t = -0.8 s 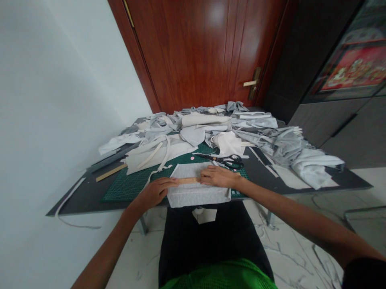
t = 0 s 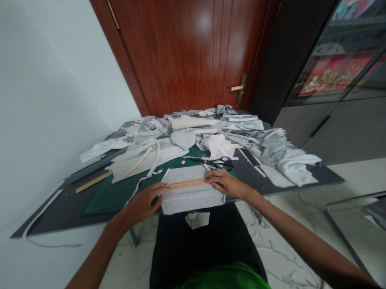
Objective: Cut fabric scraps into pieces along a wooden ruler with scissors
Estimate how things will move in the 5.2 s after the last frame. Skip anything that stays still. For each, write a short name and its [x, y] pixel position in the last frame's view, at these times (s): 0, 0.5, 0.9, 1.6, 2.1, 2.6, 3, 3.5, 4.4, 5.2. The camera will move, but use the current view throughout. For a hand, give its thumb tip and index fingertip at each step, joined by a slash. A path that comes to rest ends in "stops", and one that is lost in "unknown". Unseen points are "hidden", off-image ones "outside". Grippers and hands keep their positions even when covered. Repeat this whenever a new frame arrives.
wooden ruler: [183, 185] [186, 185] [183, 185] [185, 184] [184, 185] [185, 185] [176, 186] [176, 185] stops
left hand: [163, 196]/[170, 188] [182, 191]/[193, 187] [198, 192]/[208, 181] [180, 198]/[187, 185] [191, 193]/[198, 180] [200, 191]/[204, 180] [188, 192]/[193, 182] [192, 191]/[194, 180] [196, 195]/[205, 181] [203, 198]/[207, 182]
right hand: [212, 184]/[206, 184] [211, 185]/[204, 183] [212, 185]/[204, 184] [212, 185]/[204, 184] [214, 186]/[205, 182] [217, 184]/[211, 174] [218, 184]/[211, 174] [219, 184]/[212, 174] [221, 183]/[213, 171] [225, 164]/[224, 160]

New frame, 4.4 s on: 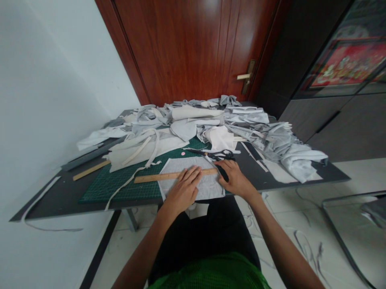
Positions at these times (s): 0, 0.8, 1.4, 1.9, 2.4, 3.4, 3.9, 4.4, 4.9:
large black scissors: [210, 153] [210, 154] [240, 158] [253, 235] [248, 232] [240, 226] [237, 223] stops
left hand: [194, 187]/[204, 174] [201, 191]/[206, 175] [207, 204]/[205, 175] [208, 198]/[206, 175] [209, 197]/[206, 175] [211, 198]/[207, 174] stops
right hand: [220, 176]/[213, 164] [225, 158]/[224, 153] [242, 167]/[251, 174] [269, 273]/[257, 278] unknown

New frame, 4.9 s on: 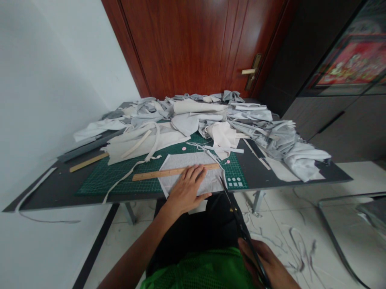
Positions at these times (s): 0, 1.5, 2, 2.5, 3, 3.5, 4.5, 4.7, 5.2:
large black scissors: [239, 221] [238, 223] [238, 223] [240, 222] [240, 222] [254, 204] [248, 183] stops
right hand: [240, 245]/[240, 259] [239, 242]/[243, 265] [240, 240]/[241, 263] [241, 237]/[248, 263] [242, 237]/[248, 262] [262, 213]/[271, 228] [260, 185]/[272, 190] stops

